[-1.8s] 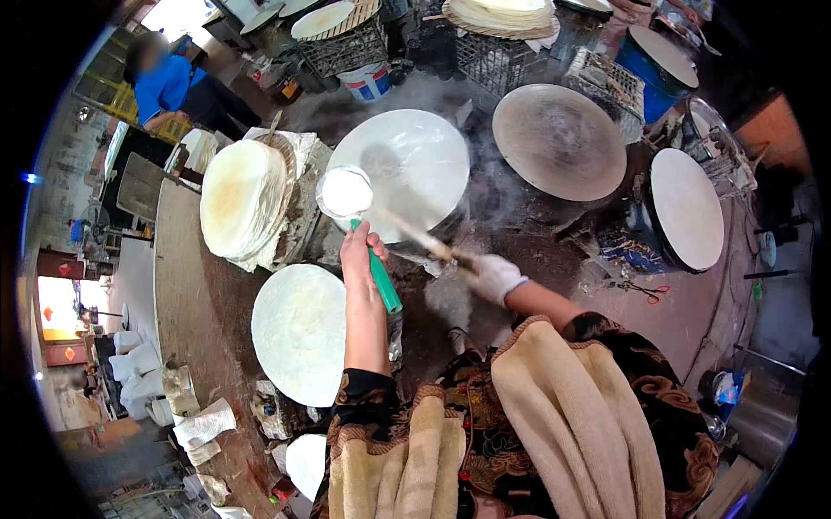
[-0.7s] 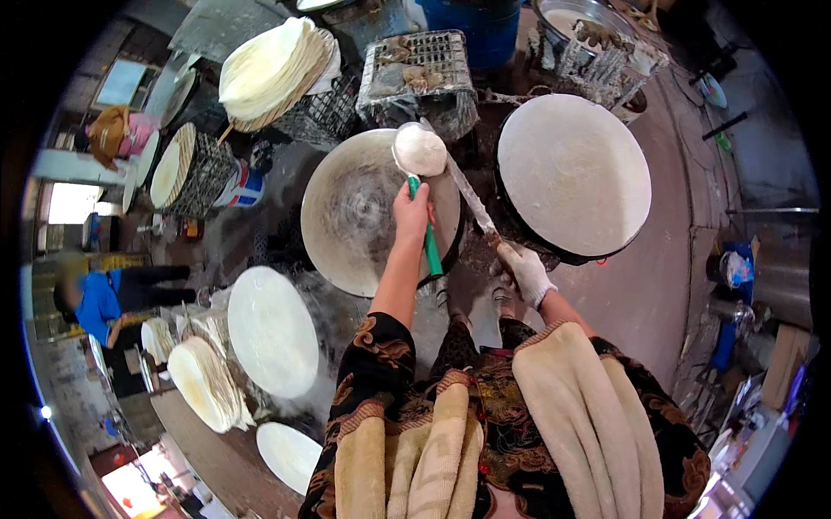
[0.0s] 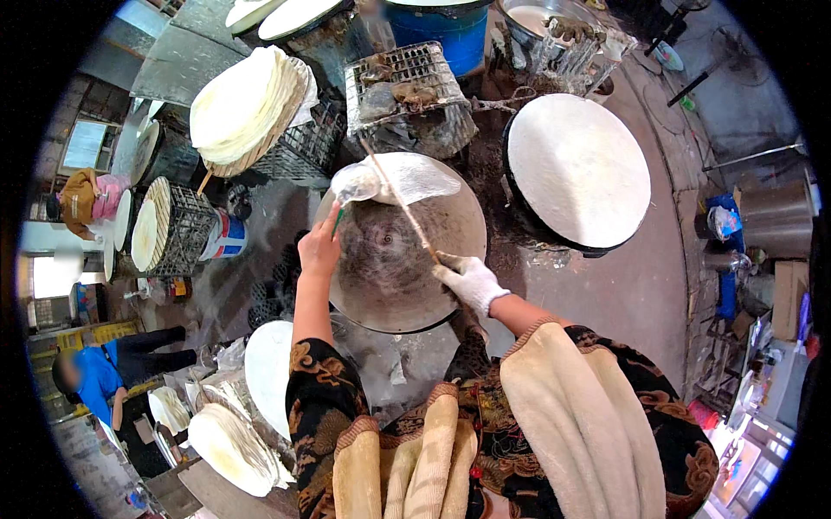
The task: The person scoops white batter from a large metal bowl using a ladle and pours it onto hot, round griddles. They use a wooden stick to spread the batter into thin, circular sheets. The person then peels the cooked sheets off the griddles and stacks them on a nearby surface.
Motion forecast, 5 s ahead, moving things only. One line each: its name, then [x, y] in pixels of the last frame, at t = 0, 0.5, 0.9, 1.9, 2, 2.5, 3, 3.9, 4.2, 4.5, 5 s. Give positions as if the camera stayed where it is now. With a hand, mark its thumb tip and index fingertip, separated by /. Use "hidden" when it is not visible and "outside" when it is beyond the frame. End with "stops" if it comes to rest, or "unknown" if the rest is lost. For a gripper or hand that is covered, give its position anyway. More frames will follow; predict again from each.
metal ladle with green handle: [344, 201] [322, 234] [313, 275] [368, 348] [376, 352] [417, 370] [392, 395] [371, 483] [359, 480] [338, 505] outside
long wooden spreading stick: [401, 204] [422, 203] [434, 204] [378, 265] [345, 211] [362, 247] [374, 236] [391, 252] [455, 241] [478, 222] [424, 258]
left hand: [333, 233]/[336, 201] [321, 263]/[315, 234] [320, 306]/[305, 278] [389, 363]/[361, 352] [397, 368]/[368, 358] [436, 383]/[409, 377] [415, 388]/[393, 390] [381, 483]/[366, 471] [369, 488]/[351, 469] [352, 515]/[331, 493] outside
right hand: [437, 272]/[440, 262] [461, 247]/[462, 236] [464, 208]/[462, 206] [443, 226]/[433, 224] [408, 191]/[403, 187] [408, 189]/[403, 187] [413, 187]/[408, 187] [418, 172]/[420, 166] [490, 148]/[471, 141] [563, 201]/[557, 197] [500, 288]/[502, 275]

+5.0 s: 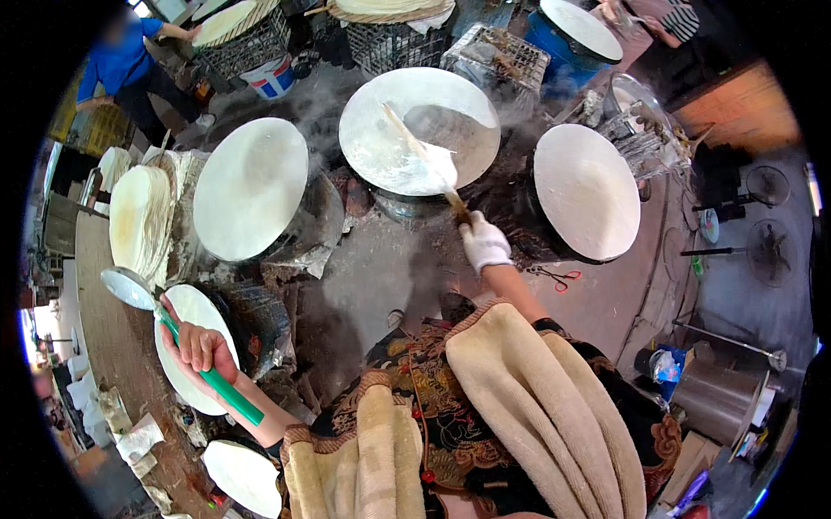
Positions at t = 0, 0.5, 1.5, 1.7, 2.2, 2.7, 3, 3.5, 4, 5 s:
metal ladle with green handle: [160, 310] [173, 286] [243, 224] [259, 207] [279, 200] [314, 219] [326, 218] [334, 231] [336, 233] [389, 163]
long wooden spreading stick: [426, 160] [412, 171] [470, 145] [465, 121] [469, 100] [463, 119] [453, 130] [452, 133] [443, 130] [424, 170]
left hand: [163, 331]/[162, 296] [175, 311]/[178, 273] [236, 240]/[255, 208] [252, 224]/[274, 193] [269, 219]/[291, 188] [306, 232]/[325, 216] [324, 229]/[335, 215] [333, 241]/[340, 231] [331, 238]/[343, 244] [400, 164]/[399, 165]
right hand: [465, 225]/[472, 220] [452, 224]/[459, 223] [505, 198]/[510, 199] [496, 167]/[502, 169] [479, 145]/[487, 139] [478, 143]/[473, 140] [468, 179]/[464, 177] [483, 163]/[477, 162] [478, 146]/[470, 142] [450, 221]/[448, 215]

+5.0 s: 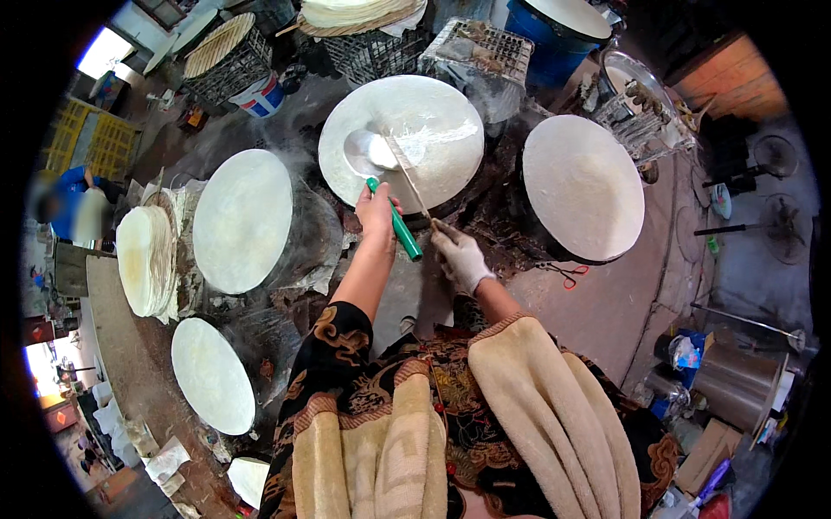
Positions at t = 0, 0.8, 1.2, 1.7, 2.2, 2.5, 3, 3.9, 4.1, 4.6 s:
metal ladle with green handle: [373, 182] [312, 169] [319, 340] [315, 409] [322, 401] [352, 432] [363, 489] outside outside [297, 508]
long wooden spreading stick: [410, 184] [385, 207] [293, 169] [279, 170] [291, 153] [291, 150] [335, 513] outside outside [306, 515]
thin round cooked sheet: [248, 480] [248, 480] [248, 480] [248, 480] [248, 480] [248, 480] [248, 480] [269, 506] [231, 426] [137, 274]
left hand: [383, 182]/[383, 182] [317, 185]/[329, 175] [324, 347]/[329, 339] [324, 415]/[329, 414] [329, 403]/[329, 390] [356, 432]/[355, 422] [364, 490]/[367, 480] outside outside [303, 510]/[303, 507]
right hand: [441, 235]/[440, 226] [434, 253]/[434, 234] [352, 199]/[353, 181] [333, 187]/[325, 166] [347, 167]/[349, 159] [330, 164]/[326, 152] [356, 478]/[348, 470] [231, 489]/[230, 476] [172, 414]/[175, 403] [97, 295]/[95, 286]

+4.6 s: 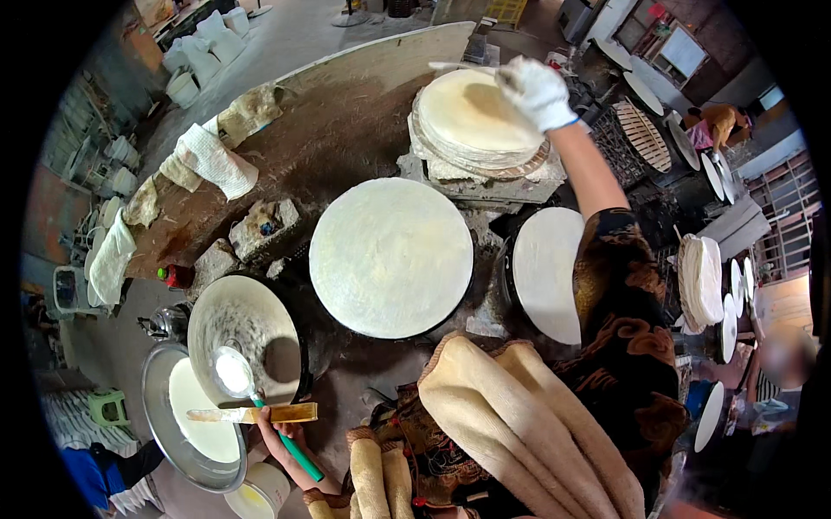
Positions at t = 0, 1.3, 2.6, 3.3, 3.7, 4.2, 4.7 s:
metal ladle with green handle: [256, 400] [237, 433] [280, 469] [227, 458] [222, 445] [233, 436] [97, 453]
long wooden spreading stick: [253, 414] [233, 447] [253, 477] [202, 426] [226, 445] [237, 443] [128, 450]
left hand: [259, 409]/[262, 407] [246, 446]/[249, 449] [292, 473]/[292, 475] [225, 457]/[231, 459] [224, 446]/[226, 448] [235, 434]/[237, 438] [101, 453]/[102, 452]
right hand: [500, 81]/[502, 73] [339, 318]/[336, 310] [307, 499]/[297, 481] [240, 447]/[242, 434] [238, 439]/[251, 438] [249, 448]/[258, 442] [154, 462]/[159, 453]

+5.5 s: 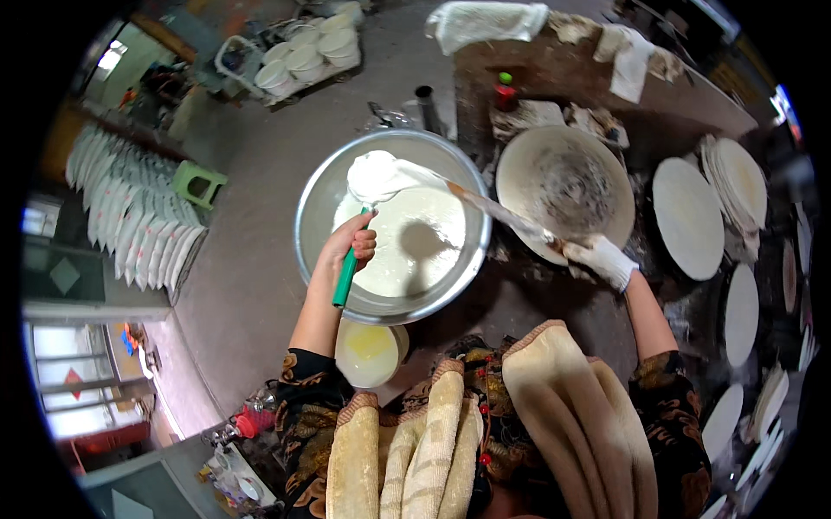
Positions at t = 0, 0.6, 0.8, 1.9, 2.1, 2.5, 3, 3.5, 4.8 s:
metal ladle with green handle: [366, 209] [572, 177] [603, 208] [517, 138] [510, 144] [475, 171] [471, 212] [481, 267] [394, 323]
long wooden spreading stick: [493, 209] [623, 249] [624, 236] [584, 186] [613, 218] [571, 187] [546, 185] [539, 197] [548, 215]
left hand: [369, 214]/[374, 216] [574, 187]/[567, 188] [603, 212]/[596, 216] [495, 152]/[516, 132] [487, 159]/[509, 137] [460, 190]/[472, 165] [465, 238]/[468, 209] [477, 290]/[479, 261] [387, 313]/[398, 321]
right hand: [563, 246]/[555, 247] [635, 308]/[623, 305] [627, 291]/[612, 291] [592, 237]/[590, 228] [619, 251]/[615, 247] [603, 240]/[599, 233] [597, 229]/[588, 226] [596, 217]/[588, 219] [605, 198]/[599, 195]

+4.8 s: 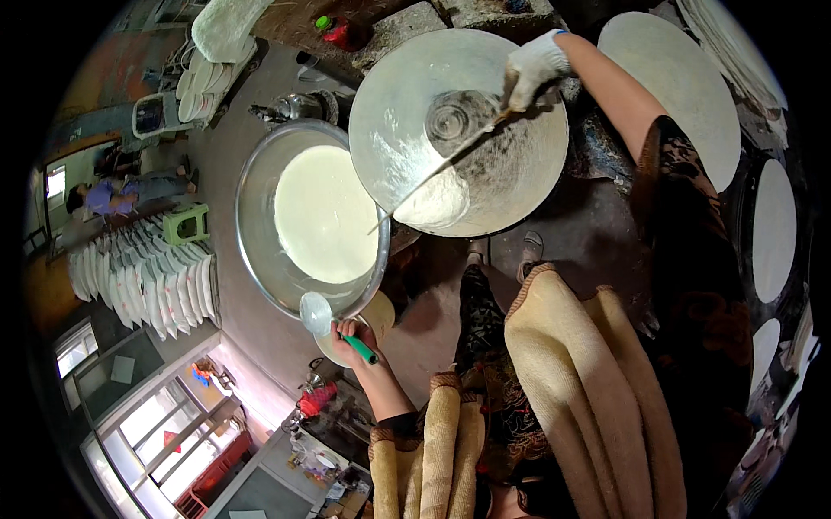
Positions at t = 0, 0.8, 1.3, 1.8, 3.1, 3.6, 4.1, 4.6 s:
metal ladle with green handle: [334, 330] [323, 286] [317, 287] [324, 272] [355, 245] [383, 252] [386, 236] [381, 203]
long wooden spreading stick: [441, 167] [438, 188] [410, 183] [474, 167] [510, 65] [525, 130] [558, 83] [463, 141]
left hand: [326, 322]/[334, 328] [317, 284]/[325, 277] [308, 289]/[317, 277] [315, 277]/[326, 264] [349, 255]/[360, 235] [381, 255]/[390, 268] [388, 242]/[399, 237] [384, 207]/[386, 212]
right hand: [519, 113]/[517, 105] [484, 255]/[497, 246] [482, 242]/[496, 233] [521, 220]/[530, 210] [560, 129]/[569, 118] [533, 183]/[531, 168] [577, 154]/[575, 139] [542, 196]/[533, 181]

